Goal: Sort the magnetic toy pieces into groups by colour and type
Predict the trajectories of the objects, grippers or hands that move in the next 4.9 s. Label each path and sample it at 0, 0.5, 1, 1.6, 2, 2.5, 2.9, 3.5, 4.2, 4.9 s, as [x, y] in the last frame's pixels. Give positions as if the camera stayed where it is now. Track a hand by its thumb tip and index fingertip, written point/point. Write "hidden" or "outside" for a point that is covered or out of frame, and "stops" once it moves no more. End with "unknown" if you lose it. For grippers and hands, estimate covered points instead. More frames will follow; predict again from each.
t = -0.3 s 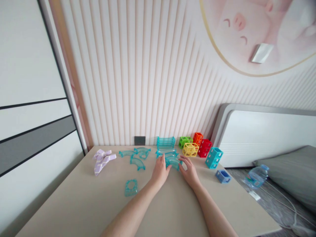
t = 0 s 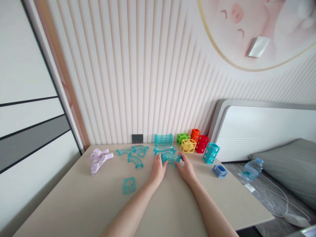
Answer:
clear teal curved track: [136, 161] [136, 161] [136, 161] [136, 161] [136, 161] [136, 161] [136, 161] [136, 161] [137, 163] [157, 155]
left hand: [165, 160]/[162, 153] [166, 161]/[163, 155] [165, 162]/[162, 155] [164, 164]/[162, 157] [164, 164]/[162, 158] [164, 164]/[162, 158] [165, 166]/[163, 155] [119, 164]/[130, 153] [122, 166]/[130, 156] [148, 159]/[147, 150]
right hand: [176, 161]/[178, 153] [176, 160]/[180, 151] [174, 165]/[177, 158] [175, 163]/[177, 159] [174, 163]/[177, 160] [174, 164]/[177, 160] [174, 164]/[177, 159] [158, 170]/[152, 167] [139, 171]/[139, 169] [162, 161]/[161, 157]

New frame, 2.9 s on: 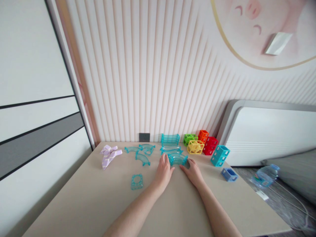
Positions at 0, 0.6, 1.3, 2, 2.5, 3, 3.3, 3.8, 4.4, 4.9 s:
clear teal curved track: [143, 158] [143, 158] [144, 161] [163, 154] [177, 153] [177, 154] [178, 154] [178, 157] [177, 173] [177, 173]
left hand: [171, 166]/[169, 155] [127, 161]/[137, 151] [129, 163]/[137, 154] [155, 158]/[154, 149] [173, 157]/[169, 150] [173, 158]/[169, 150] [173, 158]/[169, 150] [172, 161]/[170, 153] [168, 177]/[168, 169] [169, 178]/[168, 168]
right hand: [180, 165]/[183, 160] [164, 169]/[158, 166] [146, 169]/[146, 167] [169, 161]/[168, 156] [184, 157]/[187, 151] [183, 158]/[187, 151] [183, 158]/[188, 150] [185, 161]/[189, 154] [183, 178]/[186, 168] [185, 165]/[188, 160]

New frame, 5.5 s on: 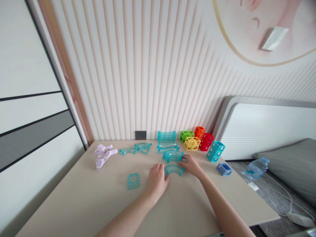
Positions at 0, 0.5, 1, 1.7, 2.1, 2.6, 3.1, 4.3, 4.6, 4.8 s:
clear teal curved track: [128, 150] [128, 150] [126, 150] [126, 155] [124, 157] [122, 156] hidden [123, 163] [126, 162] [127, 163]
clear teal curved track: [143, 145] [143, 145] [143, 145] [142, 148] [142, 149] [140, 144] [146, 148] [144, 150] [142, 150] [140, 153]
clear teal square tile with round hole: [145, 149] [145, 149] [145, 149] [145, 149] [145, 149] [142, 160] stops
left hand: [166, 175]/[165, 168] [167, 175]/[166, 167] [133, 153]/[139, 148] [137, 154]/[139, 151] [136, 156]/[138, 153] [135, 152]/[137, 148] [137, 156]/[141, 154] [132, 161]/[132, 154] [120, 168]/[123, 159] [118, 168]/[123, 161]
right hand: [178, 162]/[179, 158] [177, 163]/[179, 157] [186, 166]/[184, 164] [155, 172]/[148, 167] [143, 163]/[141, 157] [143, 164]/[140, 162] [151, 152]/[157, 143] [143, 159]/[147, 156] [145, 157]/[151, 154] [144, 158]/[150, 153]

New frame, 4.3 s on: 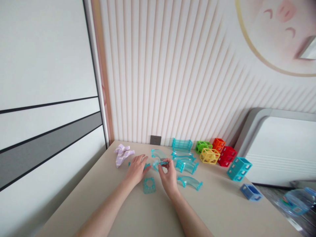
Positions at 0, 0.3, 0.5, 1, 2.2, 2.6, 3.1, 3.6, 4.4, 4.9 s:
clear teal curved track: [139, 165] [141, 165] [142, 166] [146, 159] [151, 161] [152, 162] [151, 161] [151, 162] [152, 160] [187, 168]
clear teal curved track: [160, 155] [158, 155] [157, 157] [155, 157] [152, 159] [152, 159] [152, 158] [151, 159] [152, 157] [187, 165]
left hand: [148, 165]/[148, 158] [136, 170]/[139, 161] [134, 170]/[138, 163] [140, 162]/[140, 153] [143, 164]/[142, 154] [144, 164]/[142, 153] [144, 164]/[142, 154] [144, 162]/[142, 154] [147, 162]/[143, 154] [180, 172]/[176, 161]
right hand: [159, 164]/[163, 162] [162, 162]/[167, 160] [161, 163]/[166, 159] [162, 162]/[164, 157] [158, 163]/[160, 158] [157, 163]/[160, 160] [157, 164]/[160, 160] [157, 164]/[160, 159] [158, 164]/[163, 156] [194, 175]/[197, 166]

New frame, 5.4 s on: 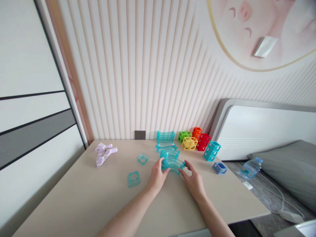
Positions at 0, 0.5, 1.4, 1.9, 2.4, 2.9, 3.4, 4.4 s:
left hand: [167, 168]/[165, 158] [166, 172]/[164, 159] [166, 171]/[164, 165] [166, 171]/[164, 166] [169, 168]/[163, 160] [168, 168]/[164, 161] [166, 171]/[164, 166] [150, 162]/[156, 162]
right hand: [180, 168]/[183, 160] [179, 170]/[183, 161] [178, 171]/[181, 168] [178, 171]/[181, 167] [180, 168]/[183, 161] [180, 168]/[183, 163] [178, 171]/[182, 167] [188, 168]/[185, 164]

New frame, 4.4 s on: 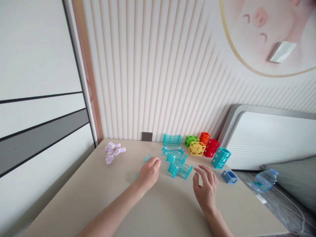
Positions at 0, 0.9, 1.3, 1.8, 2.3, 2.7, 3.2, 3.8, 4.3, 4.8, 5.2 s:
clear teal square tile with round hole: [137, 177] [142, 181] [146, 171] [153, 160] [153, 160] [151, 161] [153, 160] [152, 160] [152, 160] [149, 161] [149, 163]
left hand: [157, 164]/[163, 165] [142, 166]/[147, 165] [142, 159]/[142, 161] [149, 162]/[148, 164] [149, 166]/[152, 162] [150, 164]/[152, 163] [148, 163]/[152, 161] [150, 167]/[151, 158] [150, 166]/[151, 160] [149, 164]/[149, 161] [147, 162]/[149, 161]
right hand: [196, 174]/[193, 169] [142, 189]/[138, 176] [143, 178]/[145, 164] [152, 164]/[157, 158] [151, 165]/[155, 157] [150, 168]/[153, 157] [155, 163]/[156, 154] [154, 163]/[156, 155] [154, 164]/[157, 155] [150, 168]/[154, 155] [149, 169]/[151, 156]

